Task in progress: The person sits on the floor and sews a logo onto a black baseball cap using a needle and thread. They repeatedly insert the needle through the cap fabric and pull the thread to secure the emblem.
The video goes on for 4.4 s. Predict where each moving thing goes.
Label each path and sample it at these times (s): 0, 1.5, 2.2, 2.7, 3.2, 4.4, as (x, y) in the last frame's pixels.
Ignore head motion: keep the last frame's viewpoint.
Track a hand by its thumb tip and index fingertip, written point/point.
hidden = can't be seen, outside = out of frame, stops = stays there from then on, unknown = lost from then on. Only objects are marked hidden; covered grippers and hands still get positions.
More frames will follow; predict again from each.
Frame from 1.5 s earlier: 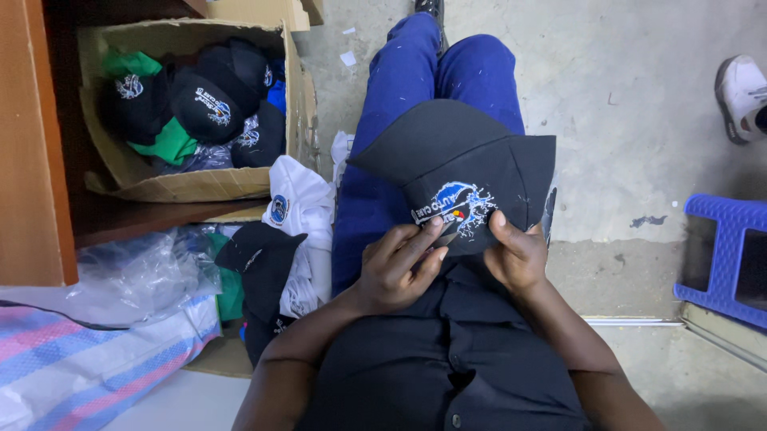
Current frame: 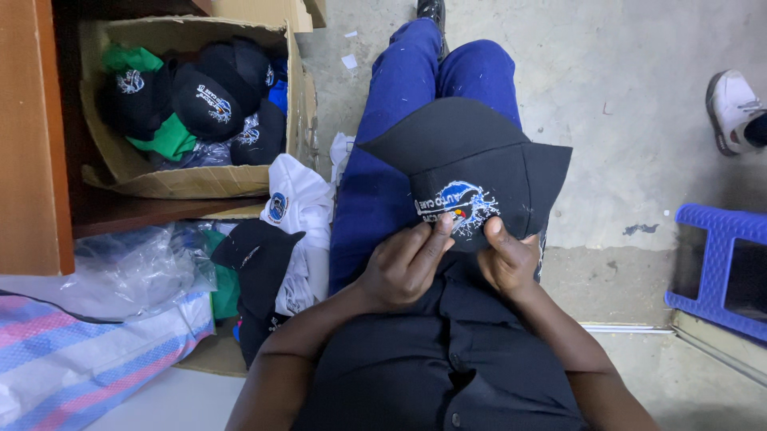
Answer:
black baseball cap with embroidered logo: (467, 175) (480, 174) (489, 186) (457, 178) (447, 196) (439, 200)
small metal thread snips: (441, 227) (449, 233) (451, 233) (431, 206) (428, 231) (420, 233)
left hand: (450, 244)/(455, 223) (454, 248)/(450, 225) (452, 250)/(450, 228) (434, 224)/(431, 198) (431, 249)/(429, 224) (418, 246)/(419, 224)
right hand: (494, 218)/(504, 187) (496, 228)/(511, 196) (485, 242)/(507, 208) (505, 209)/(501, 175) (497, 221)/(478, 185) (490, 221)/(466, 196)

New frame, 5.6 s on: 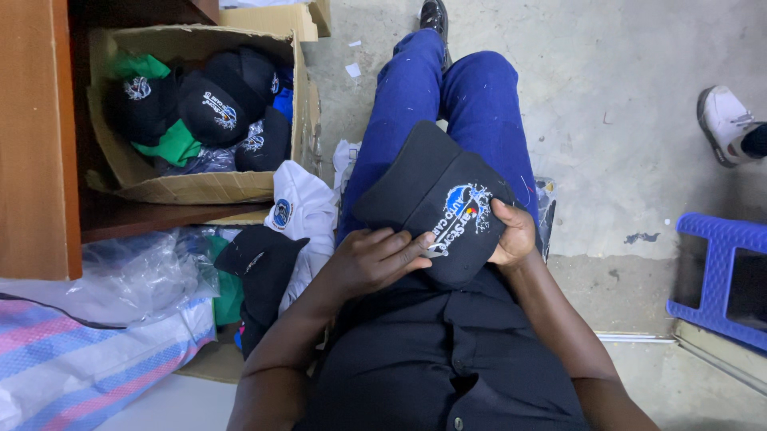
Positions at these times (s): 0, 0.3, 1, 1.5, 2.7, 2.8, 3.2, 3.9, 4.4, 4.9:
black baseball cap with embroidered logo: (439, 204) (438, 203) (438, 205) (438, 204) (435, 205) (436, 205) (444, 194) (449, 197) (449, 197) (459, 187)
small metal thread snips: (428, 250) (426, 249) (428, 246) (427, 246) (429, 246) (430, 246) (424, 248) (445, 238) (450, 240) (456, 238)
left hand: (428, 266)/(434, 243) (429, 265)/(431, 241) (426, 261)/(430, 241) (433, 261)/(436, 240) (430, 264)/(432, 243) (431, 264)/(433, 243) (431, 262)/(427, 233) (450, 254)/(449, 227) (452, 258)/(454, 229) (462, 255)/(459, 228)
right hand: (495, 205)/(466, 205) (494, 205)/(465, 205) (493, 206)/(464, 206) (492, 208)/(465, 205) (491, 209)/(466, 205) (492, 210)/(468, 205) (483, 229)/(467, 205) (486, 226)/(472, 199) (489, 227)/(476, 208) (489, 220)/(479, 203)

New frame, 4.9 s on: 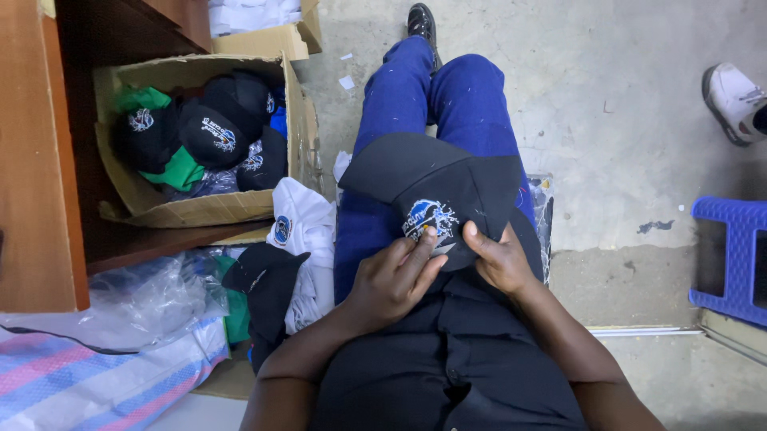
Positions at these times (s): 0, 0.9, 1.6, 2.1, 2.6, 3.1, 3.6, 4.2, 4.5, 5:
black baseball cap with embroidered logo: (439, 196) (430, 200) (429, 200) (432, 199) (432, 197) (435, 195) (442, 189) (456, 183) (452, 180) (456, 175)
left hand: (446, 265)/(439, 239) (435, 265)/(436, 240) (429, 258)/(432, 238) (439, 258)/(434, 234) (436, 257)/(435, 234) (442, 255)/(439, 237) (442, 259)/(435, 235) (450, 260)/(441, 233) stops
right hand: (470, 228)/(460, 210) (469, 225)/(455, 211) (464, 228)/(455, 216) (462, 229)/(456, 208) (463, 225)/(455, 203) (465, 226)/(461, 201) (473, 226)/(474, 194) (474, 230)/(486, 201) (477, 228)/(490, 193) (483, 232)/(487, 204)

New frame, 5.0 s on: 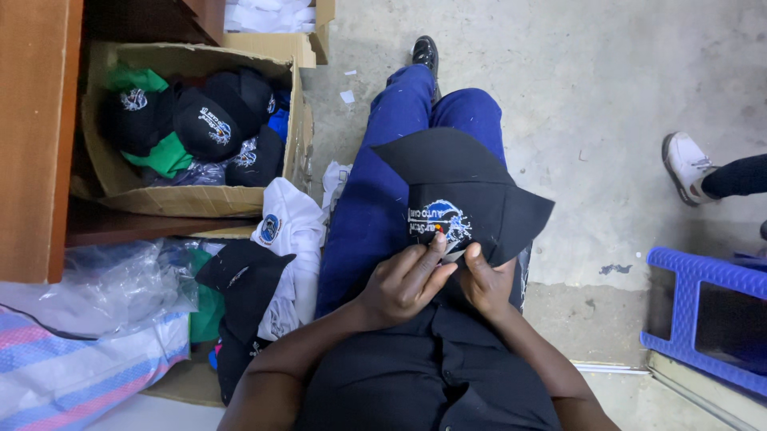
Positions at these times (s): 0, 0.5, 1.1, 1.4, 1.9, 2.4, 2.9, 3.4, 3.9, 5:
black baseball cap with embroidered logo: (463, 194) (463, 195) (465, 194) (463, 194) (463, 196) (462, 198) (460, 195) (450, 208) (449, 208) (435, 218)
small metal thread snips: (447, 256) (443, 249) (442, 246) (446, 247) (447, 246) (442, 245) (446, 248) (446, 252) (442, 251) (427, 251)
left hand: (455, 269)/(450, 245) (449, 265)/(443, 242) (449, 261)/(441, 236) (453, 263)/(446, 238) (454, 263)/(449, 240) (449, 261)/(442, 238) (452, 264)/(444, 239) (447, 268)/(446, 243) (446, 267)/(444, 241) (425, 270)/(430, 246)
right hand: (482, 249)/(488, 223) (478, 250)/(485, 222) (477, 247)/(482, 220) (480, 245)/(490, 218) (477, 248)/(487, 220) (476, 251)/(485, 222) (482, 244)/(488, 218) (486, 243)/(492, 214) (475, 240)/(479, 212) (457, 244)/(456, 229)

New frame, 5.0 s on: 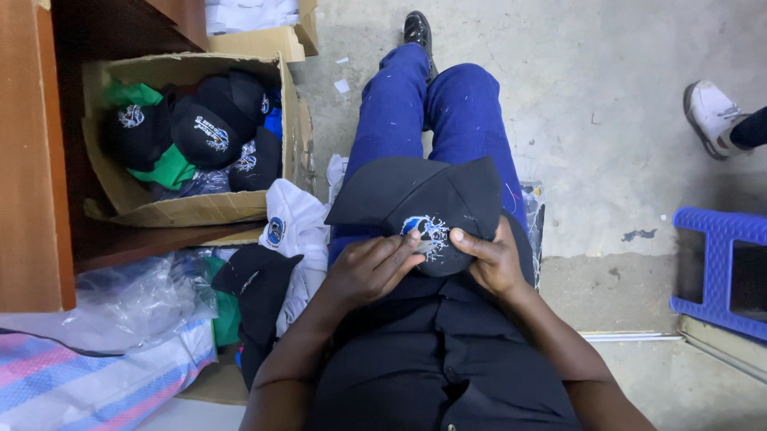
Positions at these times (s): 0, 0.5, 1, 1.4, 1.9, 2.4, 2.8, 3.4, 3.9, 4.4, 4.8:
black baseball cap with embroidered logo: (427, 211) (427, 208) (441, 184) (457, 181) (455, 183) (457, 183) (458, 177) (446, 194) (434, 185) (501, 123) (478, 136)
small metal thread snips: (421, 247) (425, 243) (434, 246) (439, 247) (436, 251) (444, 249) (442, 236) (422, 259) (399, 255) (418, 251) (418, 250)
purple lighter: hidden hidden hidden hidden hidden hidden hidden hidden hidden (432, 223) (432, 239)
left hand: (421, 265)/(423, 242) (429, 258)/(431, 235) (441, 263)/(433, 236) (446, 263)/(436, 234) (441, 266)/(434, 239) (445, 264)/(444, 243) (445, 251)/(448, 234) (463, 298)/(450, 220) (430, 283)/(452, 264) (425, 269)/(424, 254) (441, 241)/(448, 238)
right hand: (452, 236)/(450, 220) (454, 236)/(453, 215) (472, 228)/(480, 201) (467, 235)/(474, 207) (478, 237)/(479, 211) (485, 238)/(495, 207) (487, 231)/(491, 204) (454, 242)/(461, 211) (463, 240)/(467, 249) (503, 194)/(526, 149) (484, 208)/(502, 157)

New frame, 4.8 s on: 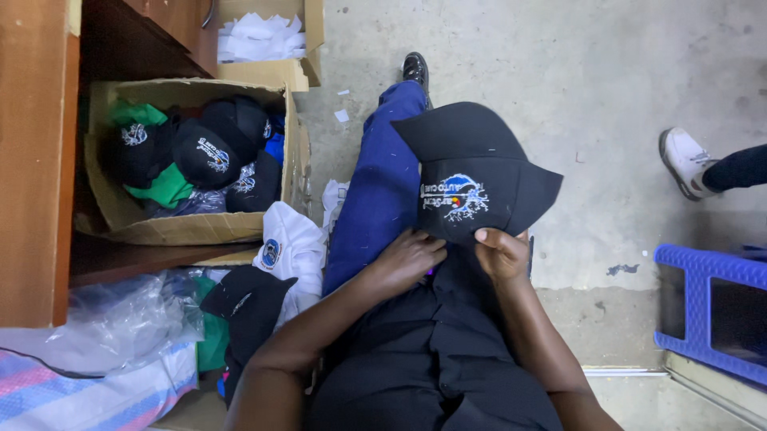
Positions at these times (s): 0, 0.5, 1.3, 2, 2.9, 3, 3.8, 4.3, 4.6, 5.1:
black baseball cap with embroidered logo: (477, 174) (476, 187) (466, 204) (466, 210) (464, 209) (466, 210) (463, 213) (467, 211) (470, 208) (466, 214)
purple lighter: (430, 268) (413, 252) (416, 248) (415, 248) hidden hidden hidden hidden hidden hidden
left hand: (439, 271)/(445, 268) (415, 253)/(427, 240) (412, 237)/(423, 262) (410, 238)/(406, 268) (419, 245)/(411, 272) (422, 248)/(412, 273) (422, 244)/(414, 269) (408, 234)/(396, 264) (415, 235)/(403, 267) (407, 227)/(394, 258)
right hand: (481, 241)/(499, 194) (471, 250)/(478, 216) (458, 260)/(461, 245) (453, 268)/(459, 260) (455, 270)/(459, 259) (454, 270)/(457, 260) (452, 275)/(456, 266) (463, 277)/(472, 242) (467, 277)/(483, 233) (468, 283)/(484, 232)

